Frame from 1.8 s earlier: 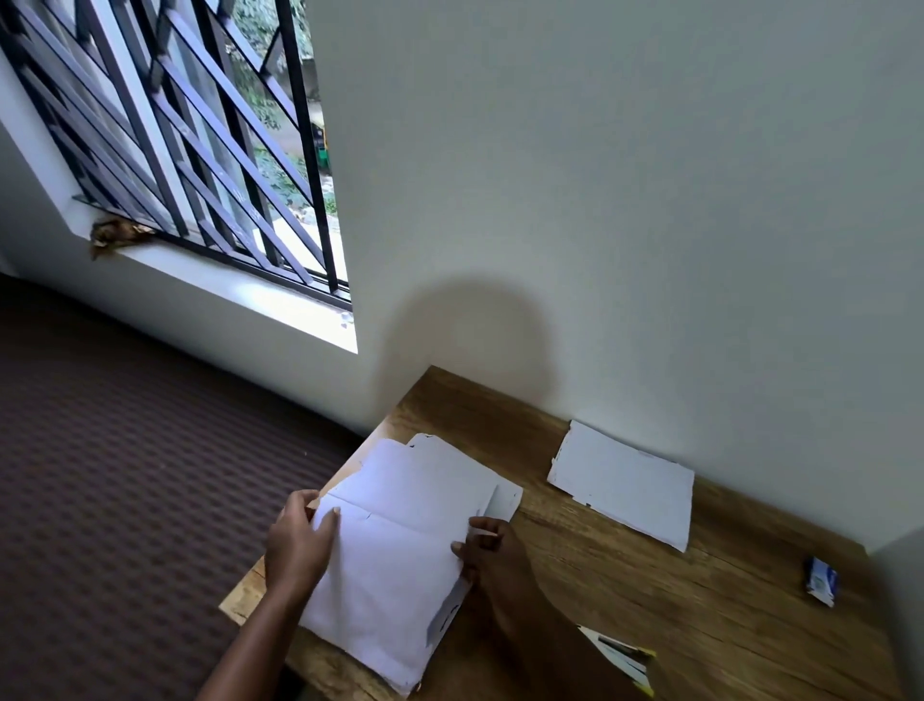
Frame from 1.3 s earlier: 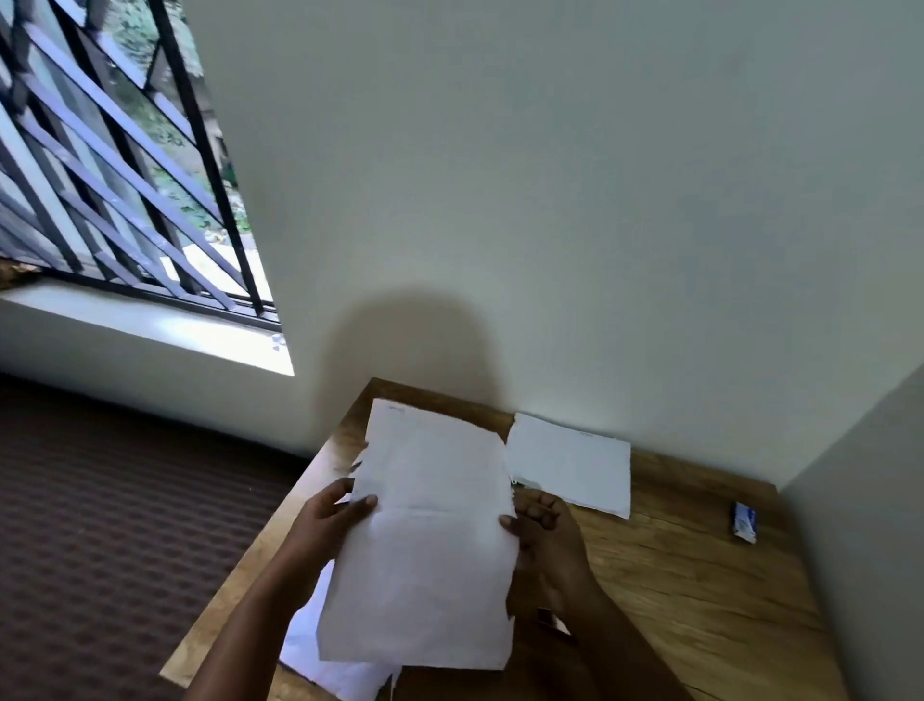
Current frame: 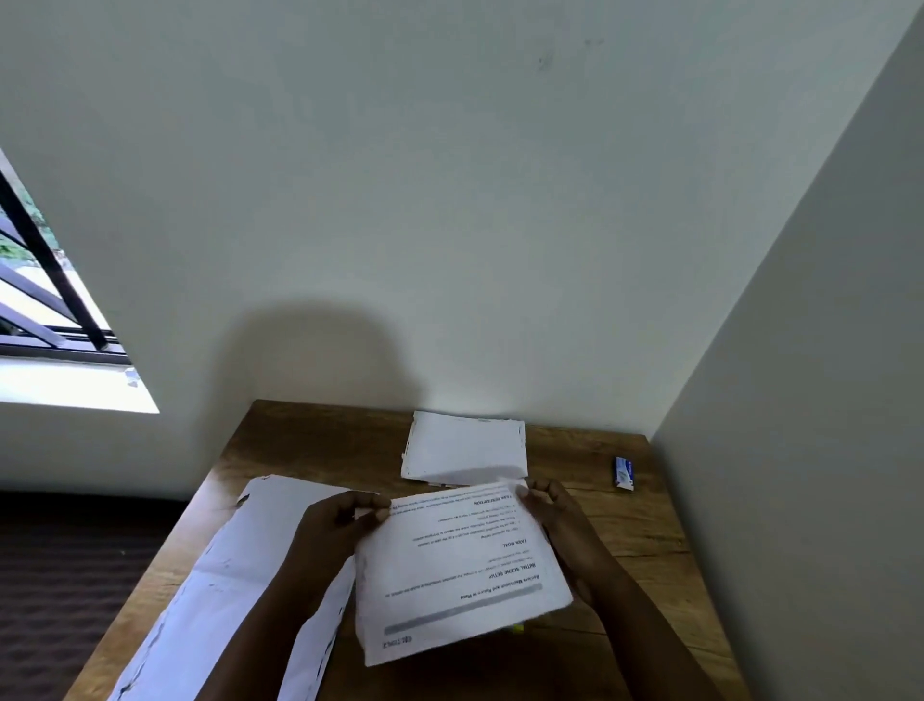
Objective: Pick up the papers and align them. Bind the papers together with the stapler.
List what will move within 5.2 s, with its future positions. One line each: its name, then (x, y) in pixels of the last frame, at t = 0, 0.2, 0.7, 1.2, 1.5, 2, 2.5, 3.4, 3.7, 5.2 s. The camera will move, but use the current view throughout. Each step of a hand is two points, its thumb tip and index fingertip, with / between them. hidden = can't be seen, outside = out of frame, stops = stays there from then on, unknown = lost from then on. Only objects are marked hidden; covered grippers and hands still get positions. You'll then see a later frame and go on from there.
printed white paper sheets: (456, 567) (444, 548) (483, 543) (470, 480) (464, 491) (459, 484) (464, 485) (434, 442) (445, 438) (446, 447)
metal stapler with yellow tips: (489, 609) (489, 609) (489, 609) (489, 609) (489, 609) (489, 609) (489, 609) (483, 570) (462, 552) (443, 549)
left hand: (382, 515)/(388, 509) (376, 509)/(378, 495) (444, 556)/(458, 520) (440, 539)/(444, 487) (429, 523)/(437, 487) (400, 499)/(401, 473) (423, 545)/(432, 515) (402, 512)/(421, 469) (422, 507)/(438, 464) (437, 510)/(447, 466)
right hand: (515, 492)/(512, 492) (498, 530)/(512, 494) (520, 485)/(525, 475) (507, 507)/(512, 486) (526, 495)/(514, 475) (502, 520)/(516, 454) (527, 471)/(549, 436) (484, 583)/(478, 543) (458, 536)/(444, 511) (435, 532)/(447, 502)

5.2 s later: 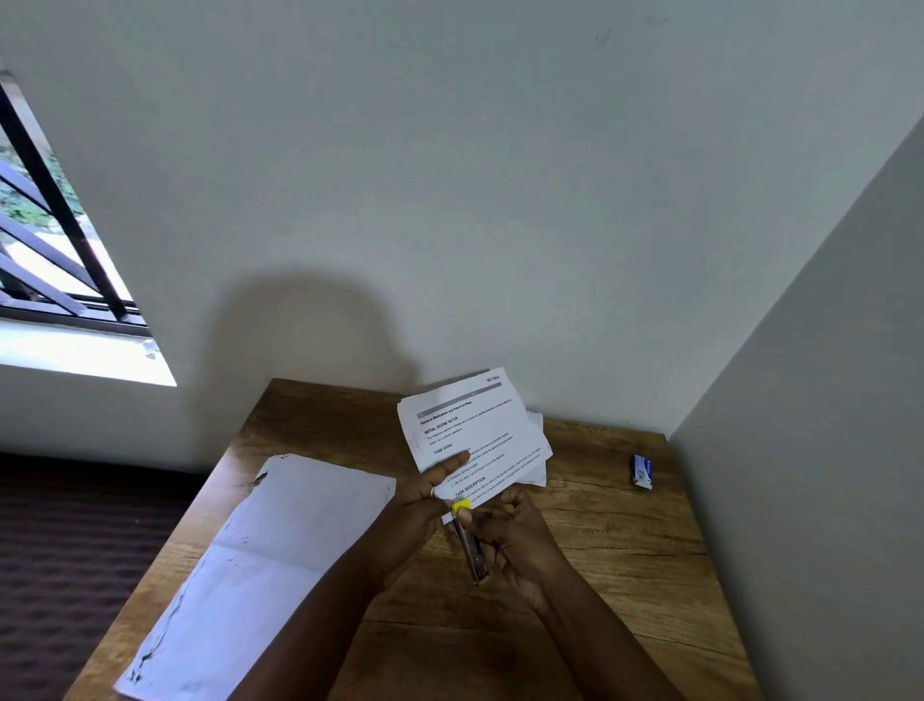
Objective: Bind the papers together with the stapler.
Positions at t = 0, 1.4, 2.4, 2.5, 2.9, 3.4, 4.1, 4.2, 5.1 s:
printed white paper sheets: (474, 438) (519, 475) (461, 466) (462, 467) (478, 471) (488, 457) (516, 440) (516, 445) (489, 455)
metal stapler with yellow tips: (466, 541) (594, 519) (506, 538) (504, 540) (503, 544) (546, 528) (588, 510) (586, 510) (522, 530)
left hand: (460, 500)/(472, 457) (469, 471)/(485, 474) (482, 524)/(481, 463) (486, 525)/(483, 464) (481, 530)/(484, 470) (472, 524)/(480, 463) (462, 463)/(469, 461) (456, 457)/(466, 460) (479, 501)/(479, 459)
right hand: (459, 523)/(471, 493) (569, 475)/(571, 472) (498, 509)/(481, 502) (494, 508)/(480, 506) (487, 513)/(477, 502) (542, 469)/(516, 487) (555, 463)/(560, 456) (553, 460)/(561, 457) (506, 491)/(494, 490)

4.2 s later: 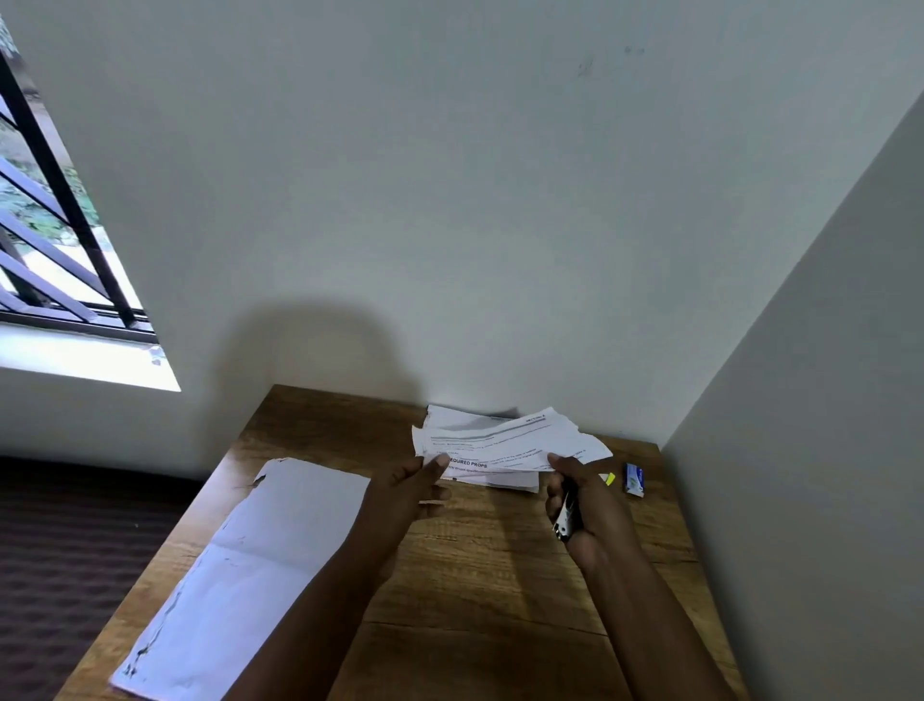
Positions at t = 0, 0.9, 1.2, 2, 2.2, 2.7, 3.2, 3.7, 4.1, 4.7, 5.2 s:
printed white paper sheets: (505, 447) (479, 456) (472, 456) (489, 454) (491, 454) (496, 436) (514, 442) (496, 421) (449, 461) (503, 432) (495, 407)
metal stapler with yellow tips: (572, 509) (505, 526) (497, 525) (497, 529) (494, 526) (578, 506) (605, 489) (586, 505) (478, 599) (482, 618) (482, 618)
left hand: (447, 456)/(457, 460) (469, 499)/(469, 459) (470, 498)/(469, 456) (479, 506)/(481, 465) (479, 504)/(480, 462) (464, 497)/(467, 452) (452, 432)/(468, 454) (452, 436)/(464, 442) (451, 468)/(448, 453) (469, 454)/(451, 457) (455, 435)/(453, 430)
right hand: (541, 462)/(549, 459) (494, 489)/(483, 489) (479, 519)/(475, 497) (479, 518)/(475, 496) (475, 515)/(472, 492) (563, 450)/(551, 454) (574, 441)/(582, 443) (579, 436)/(572, 471) (481, 608)/(469, 566) (512, 527)/(492, 527) (586, 411)/(544, 412)

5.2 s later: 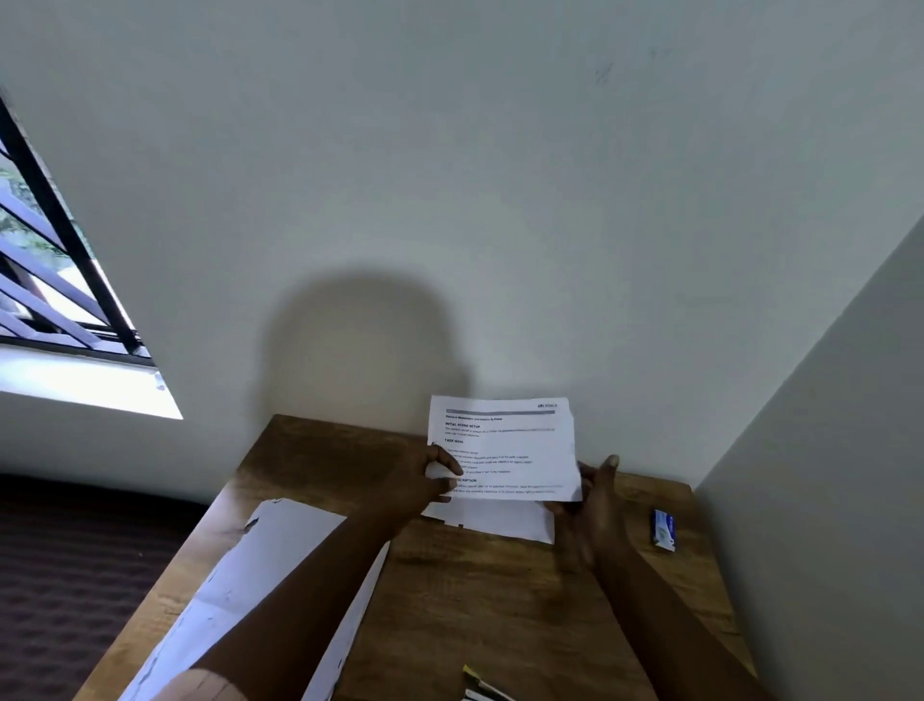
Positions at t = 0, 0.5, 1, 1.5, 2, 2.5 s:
printed white paper sheets: (504, 449) (495, 487) stops
metal stapler with yellow tips: (485, 688) (485, 688) (485, 688) (494, 699) (598, 562) (643, 538)
left hand: (458, 482)/(456, 477) (446, 507)/(446, 471) (451, 544)/(456, 523) outside/(493, 647) (580, 571)/(597, 536) (635, 549)/(645, 517)
right hand: (606, 457)/(558, 456) (542, 514)/(541, 499) (486, 567)/(490, 545) (508, 683)/(512, 660) (592, 571)/(602, 574) (655, 544)/(654, 541)

